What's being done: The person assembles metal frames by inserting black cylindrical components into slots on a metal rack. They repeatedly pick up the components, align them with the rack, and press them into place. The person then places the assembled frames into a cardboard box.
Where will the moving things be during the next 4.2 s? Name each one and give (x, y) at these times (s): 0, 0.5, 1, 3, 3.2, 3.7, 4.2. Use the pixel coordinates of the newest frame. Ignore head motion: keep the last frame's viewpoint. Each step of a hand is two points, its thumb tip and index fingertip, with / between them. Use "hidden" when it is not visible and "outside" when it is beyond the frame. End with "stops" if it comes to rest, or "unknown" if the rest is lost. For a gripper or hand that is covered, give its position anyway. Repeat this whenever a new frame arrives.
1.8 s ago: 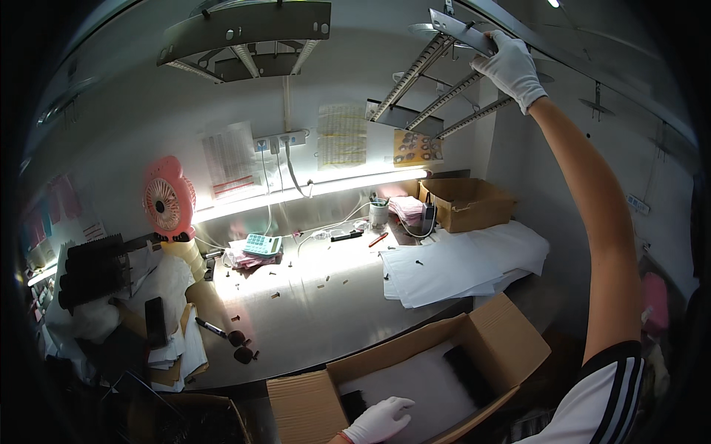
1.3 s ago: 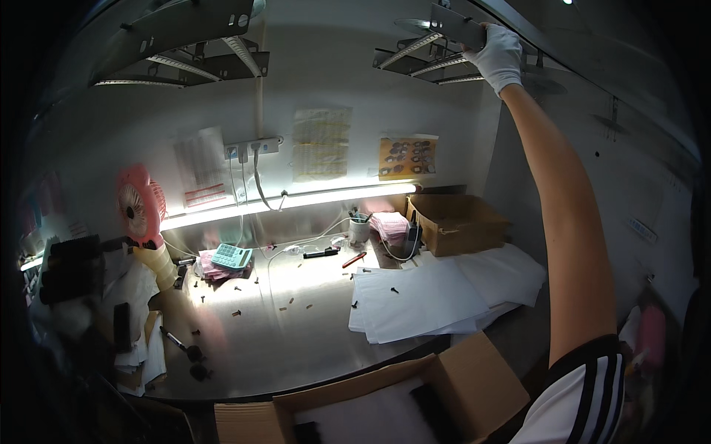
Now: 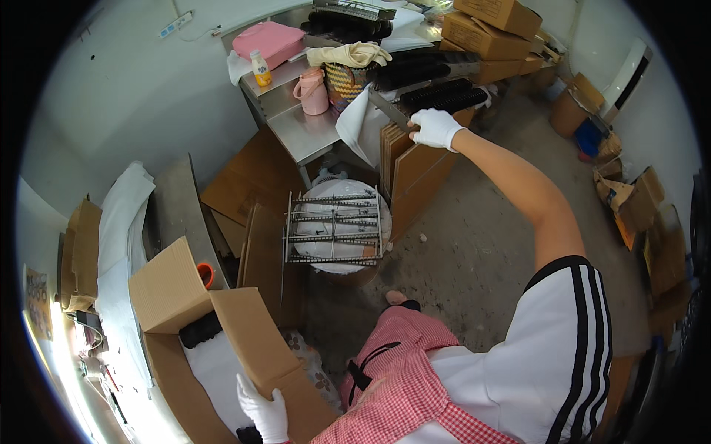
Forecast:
metal rack with rows of dark lenses: (428, 91) (425, 85) (400, 50) outside outside outside outside
left hand: (272, 393)/(238, 374) (393, 337)/(376, 322) (387, 314)/(374, 305) (288, 406)/(276, 404) (277, 413)/(265, 408) (182, 440)/(173, 438) outside/(195, 443)
right hand: (410, 138)/(412, 129) (377, 121)/(385, 114) (374, 62)/(384, 54) outside outside (146, 407)/(135, 397) (170, 423)/(156, 430)

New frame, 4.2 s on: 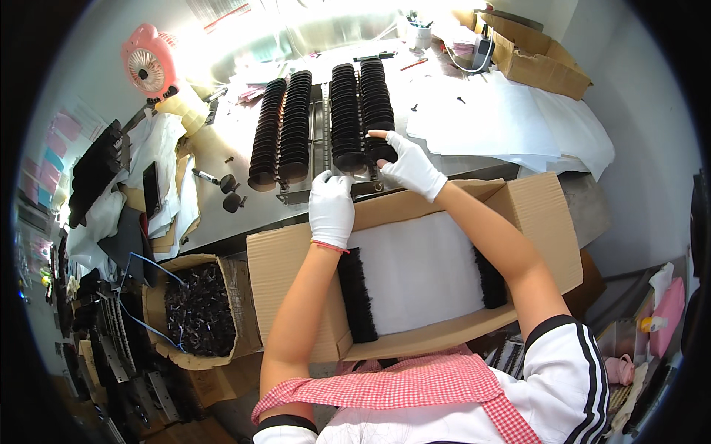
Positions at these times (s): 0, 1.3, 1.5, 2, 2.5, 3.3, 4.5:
metal rack with rows of dark lenses: (322, 130) (316, 129) (315, 134) (316, 132) (316, 137) (311, 141) (311, 141)
stack of dark lenses: (380, 148) (372, 128) (365, 136) (362, 207) (355, 183) (365, 206) (358, 182)
left hand: (343, 187)/(347, 183) (364, 186)/(366, 186) (365, 184)/(369, 183) (353, 179)/(358, 179) (368, 183)/(373, 185) (348, 181)/(354, 179) (335, 162)/(344, 154)
right hand: (382, 161)/(372, 134) (376, 141)/(360, 115) (372, 137)/(357, 117) (375, 143)/(377, 122) (368, 120)/(353, 94) (365, 135)/(360, 112) (358, 120)/(339, 104)

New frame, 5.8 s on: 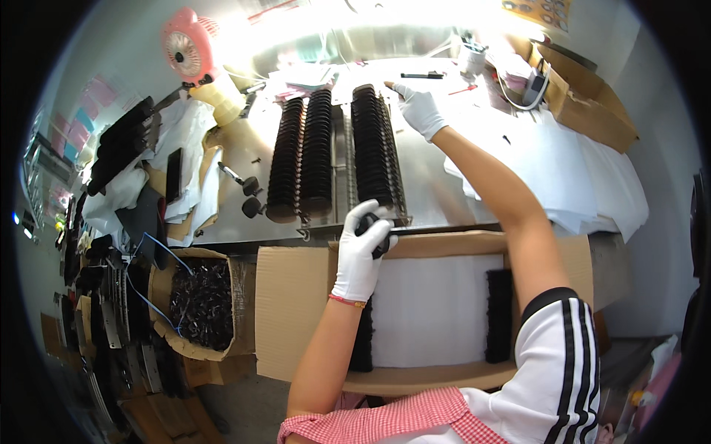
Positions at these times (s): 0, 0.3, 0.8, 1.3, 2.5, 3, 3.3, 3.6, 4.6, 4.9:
metal rack with rows of dark lenses: (341, 158) (341, 158) (341, 158) (341, 158) (341, 158) (337, 160) (334, 160) (312, 172) (322, 169) (307, 168)
stack of dark lenses: (377, 234) (412, 235) (484, 266) (493, 265) hidden hidden hidden hidden hidden hidden
stack of dark lenses: hidden hidden hidden hidden (328, 185) (324, 196) (313, 193) (323, 248) (355, 212) (343, 227)
left hand: (384, 221)/(376, 202) (390, 216)/(406, 200) (471, 258)/(475, 250) (483, 276)/(480, 253) (313, 222)/(308, 217) (320, 221)/(319, 215) (319, 224)/(316, 216) (302, 224)/(312, 219) (355, 207)/(358, 198) (327, 201)/(331, 198)
right hand: (396, 103)/(386, 93) (410, 237)/(394, 202) (494, 272)/(489, 253) (505, 270)/(502, 255) (323, 198)/(335, 163) (326, 207)/(317, 175) (322, 185)/(305, 168) (321, 248)/(305, 225) (314, 161)/(292, 148) (332, 185)/(322, 170)

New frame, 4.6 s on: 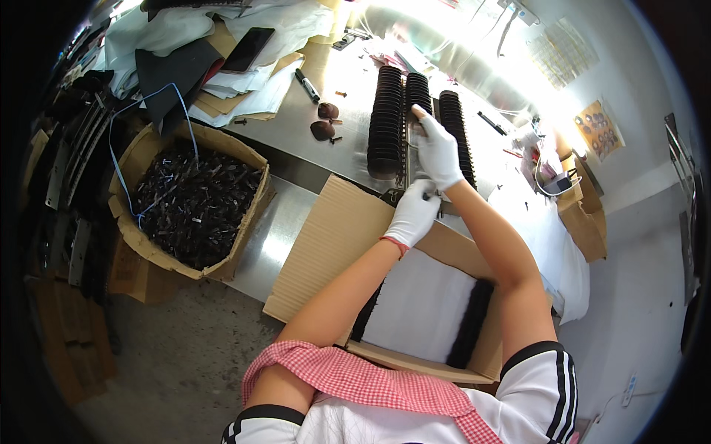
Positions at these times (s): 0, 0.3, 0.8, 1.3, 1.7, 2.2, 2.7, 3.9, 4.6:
metal rack with rows of dark lenses: (422, 144) (423, 137) (417, 141) (413, 138) (416, 131) (414, 138) stops
stack of dark lenses: (429, 194) (428, 199) (427, 198) (429, 196) (437, 189) (430, 196) (432, 196) (474, 279) (440, 351)
left hand: (437, 191)/(434, 185) (429, 173)/(428, 172) (428, 205)/(429, 197) (432, 203)/(431, 196) (430, 161)/(424, 159) (433, 205)/(427, 199) (435, 208)/(436, 198) (455, 251)/(463, 251) (421, 351)/(431, 342)
right hand: (421, 134)/(413, 112) (439, 164)/(432, 147) (405, 120)/(404, 95) (415, 108)/(405, 89) (438, 170)/(428, 155) (400, 86)/(403, 74) (394, 97)/(402, 76) (452, 286)/(464, 263) (440, 362)/(445, 348)

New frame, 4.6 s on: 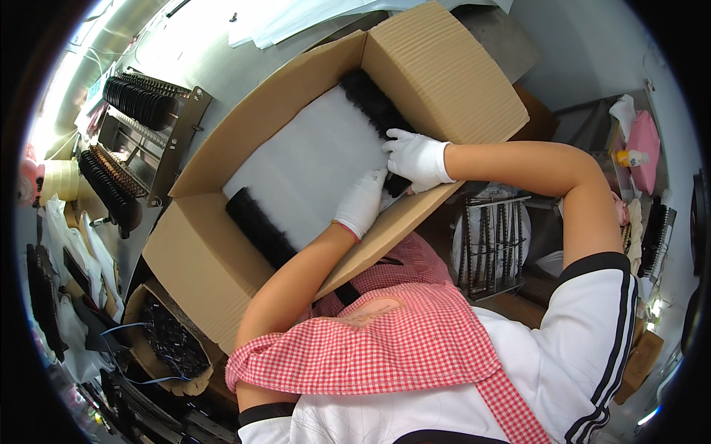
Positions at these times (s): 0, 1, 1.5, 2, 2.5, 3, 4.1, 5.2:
metal rack with rows of dark lenses: (139, 139) (139, 139) (139, 139) (139, 139) (136, 137) (116, 139) (121, 127) (128, 124)
stack of dark lenses: hidden hidden hidden hidden (134, 200) (136, 204) (153, 154) (152, 157)
left hand: (387, 198)/(385, 179) (389, 200)/(383, 179) (390, 194)/(387, 179) (220, 200)/(206, 175) (148, 197)/(136, 202) (143, 210)/(136, 213) (117, 185)/(112, 185) (116, 168)/(110, 171)
right hand: (415, 188)/(403, 169) (420, 186)/(407, 168) (411, 189)/(391, 168) (284, 165)/(267, 156) (168, 180)/(176, 171) (166, 221)/(125, 175) (148, 186)/(139, 155) (154, 171)/(138, 162)

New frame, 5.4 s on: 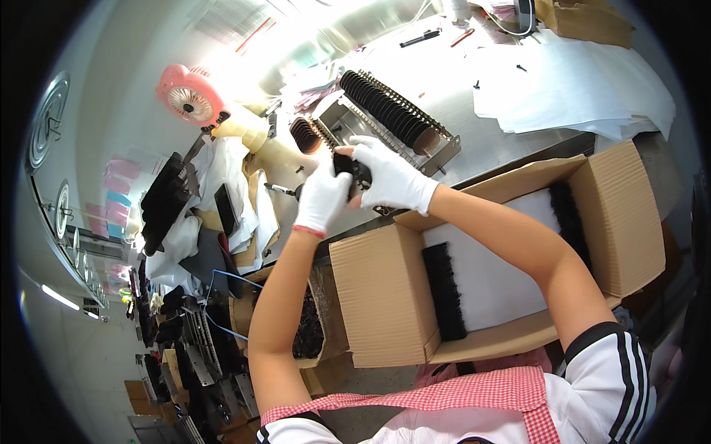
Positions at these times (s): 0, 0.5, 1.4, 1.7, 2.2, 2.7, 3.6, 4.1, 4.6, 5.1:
metal rack with rows of dark lenses: (372, 133) (375, 135) (383, 134) (383, 134) (383, 134) (383, 134) (383, 134) (383, 134) (383, 134) (384, 124)
stack of dark lenses: (352, 171) (385, 184) (385, 171) (355, 170) (393, 177) (381, 168) (476, 264) (446, 234) (431, 238) hidden
left hand: (344, 173)/(338, 166) (308, 151)/(286, 130) (308, 131)/(300, 119) (346, 163)/(348, 157) (303, 126)/(295, 105) (308, 106)/(302, 101) (487, 287)/(480, 251) (466, 295)/(448, 268) (455, 281)/(452, 260) (440, 138)/(405, 121)
right hand: (356, 203)/(341, 153) (390, 197)/(369, 180) (381, 184)/(359, 160) (354, 204)/(346, 145) (394, 192)/(361, 161) (380, 186)/(367, 151) (485, 285)/(467, 249) (453, 241)/(452, 223) (443, 253)/(440, 221) (423, 196)/(406, 181)

